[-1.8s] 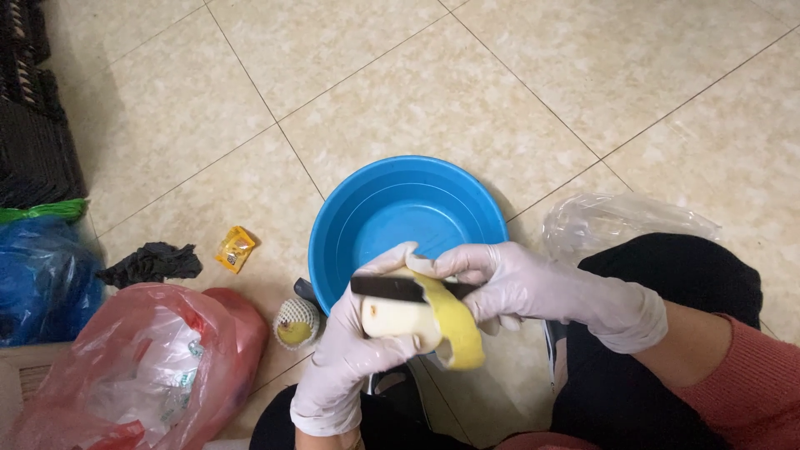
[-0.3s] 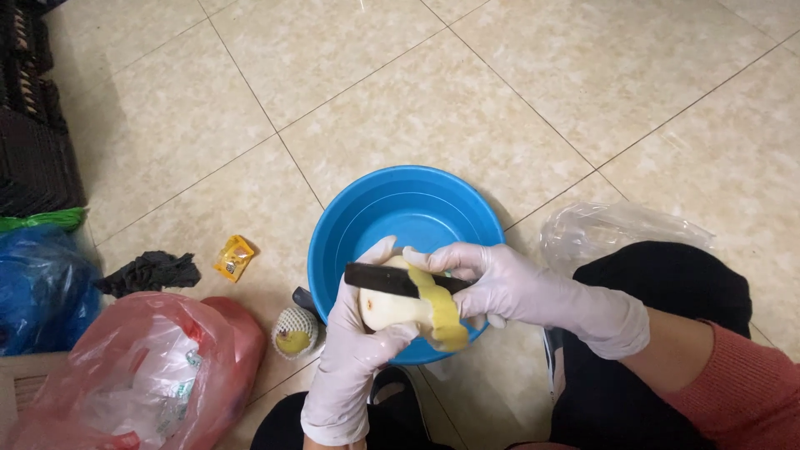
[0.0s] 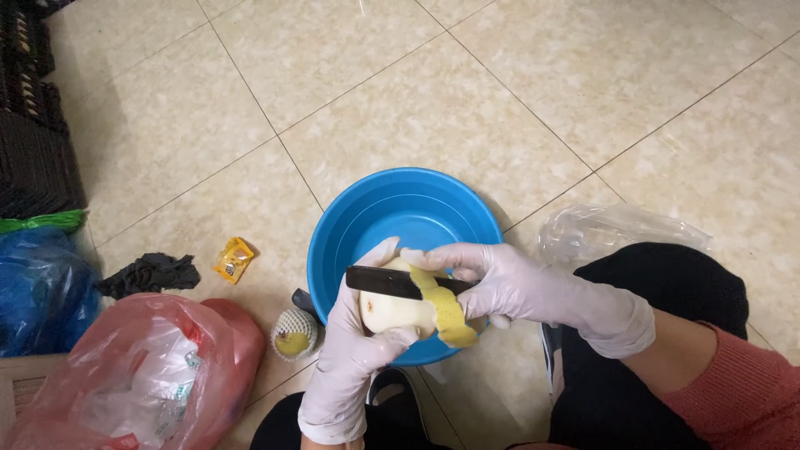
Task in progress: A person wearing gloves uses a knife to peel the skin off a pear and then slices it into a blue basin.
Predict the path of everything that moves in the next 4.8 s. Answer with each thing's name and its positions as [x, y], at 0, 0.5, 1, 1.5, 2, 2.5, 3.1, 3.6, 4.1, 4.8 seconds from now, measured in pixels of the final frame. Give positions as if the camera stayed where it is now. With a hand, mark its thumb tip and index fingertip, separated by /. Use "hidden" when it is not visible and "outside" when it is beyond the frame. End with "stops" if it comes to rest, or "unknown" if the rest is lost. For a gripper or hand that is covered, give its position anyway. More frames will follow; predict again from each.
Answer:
left hand: [416, 338]/[393, 246] [415, 347]/[398, 251] [412, 349]/[395, 242] [417, 323]/[373, 230] [408, 328]/[378, 243] [407, 332]/[381, 244] [405, 336]/[380, 245] [407, 340]/[383, 245] stops
right hand: [455, 313]/[421, 261] [452, 312]/[430, 268] [453, 306]/[430, 268] [456, 315]/[423, 264] [454, 332]/[417, 255] [452, 320]/[419, 259] [452, 309]/[425, 267] stops

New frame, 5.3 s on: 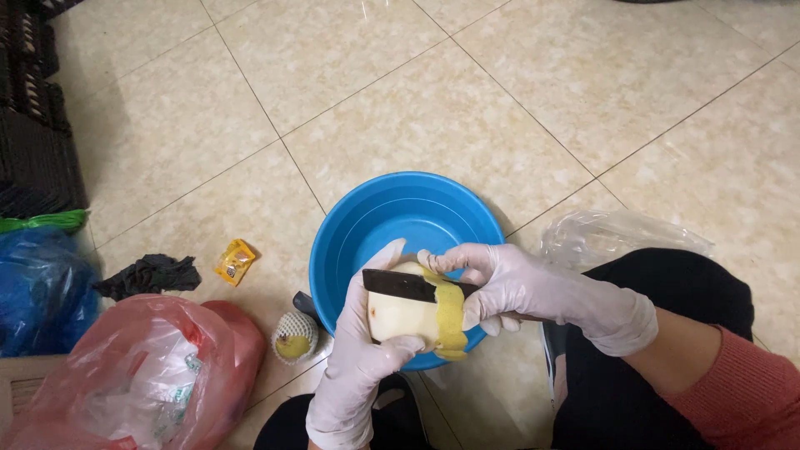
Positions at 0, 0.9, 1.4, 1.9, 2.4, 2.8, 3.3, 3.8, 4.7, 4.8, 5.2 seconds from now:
left hand: [413, 350]/[397, 250] [412, 332]/[388, 249] [415, 327]/[385, 246] [415, 336]/[387, 242] [417, 338]/[390, 243] [415, 340]/[391, 244] [418, 332]/[398, 245] [423, 328]/[400, 246] stops
right hand: [463, 317]/[434, 270] [457, 307]/[437, 265] [458, 311]/[425, 253] [464, 321]/[424, 251] [466, 317]/[431, 259] stops

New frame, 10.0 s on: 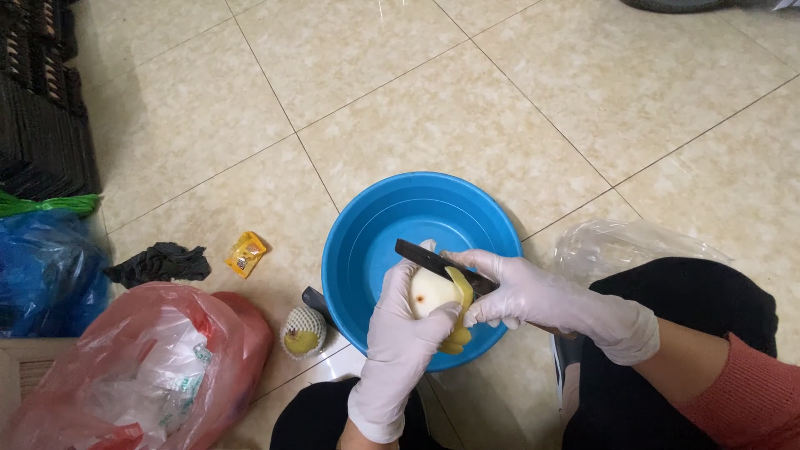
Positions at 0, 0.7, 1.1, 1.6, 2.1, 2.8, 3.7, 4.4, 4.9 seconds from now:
partly peeled pear: [436, 294] [440, 294] [444, 298] [457, 311] [377, 252] [377, 252] [385, 242] [403, 218] [413, 258]
dark-bladed knife with wooden handle: [481, 285] [483, 285] [484, 287] [476, 296] [515, 229] [499, 230] [480, 181] [499, 229] [489, 257]
left hand: [449, 314]/[428, 248] [455, 317]/[432, 252] [460, 322]/[437, 256] [449, 321]/[455, 311] [364, 292]/[369, 267] [373, 248]/[341, 252] [395, 233]/[369, 243] [358, 215]/[394, 203] [367, 250]/[402, 236]
right hand: [471, 321]/[443, 263] [475, 323]/[444, 265] [475, 329]/[445, 271] [481, 336]/[463, 312] [495, 262]/[473, 231] [486, 237]/[473, 192] [477, 186]/[461, 168] [503, 216]/[482, 216] [484, 238]/[460, 242]

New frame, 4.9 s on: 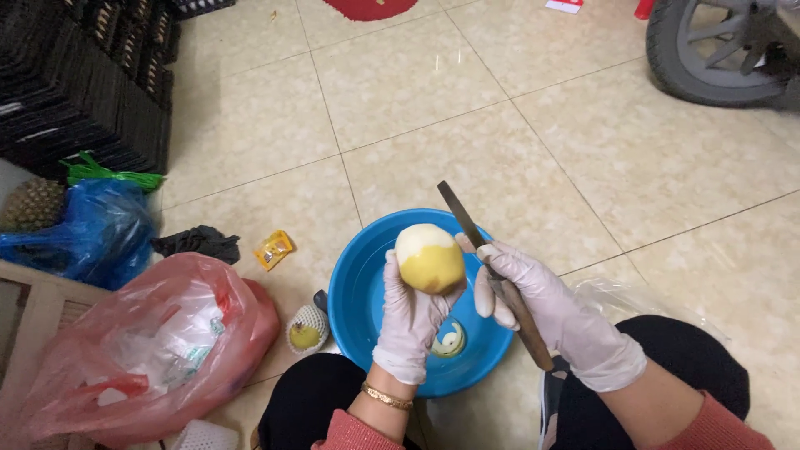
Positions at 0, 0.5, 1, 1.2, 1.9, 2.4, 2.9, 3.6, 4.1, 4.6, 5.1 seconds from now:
dark-bladed knife with wooden handle: [492, 267] [492, 288] [473, 281] [473, 281] [470, 273] [471, 280] [477, 283] [475, 280] [476, 275] stops
left hand: [392, 244]/[423, 244] [385, 247]/[433, 242] [399, 252]/[422, 237] [407, 253]/[409, 236] [413, 266]/[397, 235] [408, 273]/[400, 233] [406, 283]/[408, 228] [422, 263]/[422, 227] [429, 267]/[413, 230] [425, 278]/[407, 231] [427, 284]/[415, 228]
right hand: [491, 250]/[470, 251] [469, 271]/[460, 236] [462, 288]/[459, 240] [459, 288]/[457, 240] [452, 279]/[455, 246] [456, 294]/[453, 243] [466, 286]/[453, 247] [448, 306]/[455, 235] [452, 297]/[453, 237] [458, 302]/[461, 239] [463, 285]/[462, 243]

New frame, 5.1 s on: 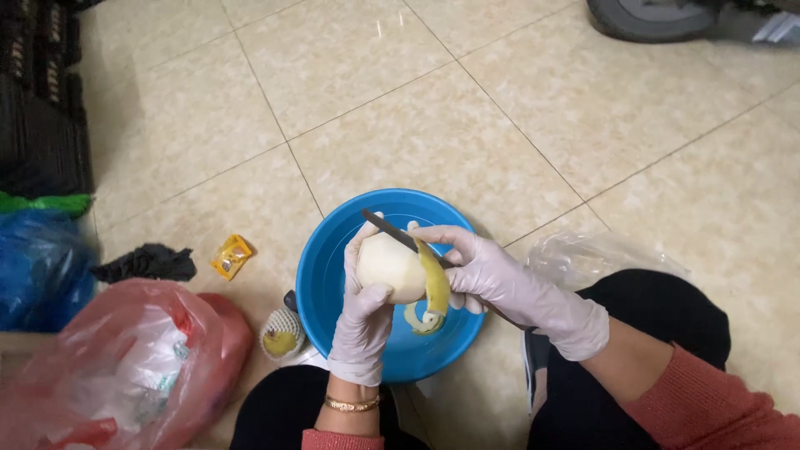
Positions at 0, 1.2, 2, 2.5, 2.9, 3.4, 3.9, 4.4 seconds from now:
partly peeled pear: [394, 266] [405, 245] [398, 256] [404, 261] [410, 260] [398, 260] [396, 270] [384, 289]
dark-bladed knife with wooden handle: [444, 264] [452, 266] [446, 264] [453, 264] [458, 264] [472, 271] [438, 278] [430, 293]
left hand: [388, 289]/[367, 227] [414, 257]/[374, 211] [409, 279]/[365, 228] [416, 286]/[370, 219] [424, 292]/[374, 214] [379, 256]/[377, 226] [389, 285]/[370, 233] [387, 310]/[362, 251]
right hand: [428, 279]/[421, 232] [426, 295]/[426, 217] [432, 287]/[419, 221] [445, 272]/[424, 227] [457, 255]/[425, 237] [440, 246]/[430, 222] [427, 295]/[413, 236] [417, 320]/[400, 267]

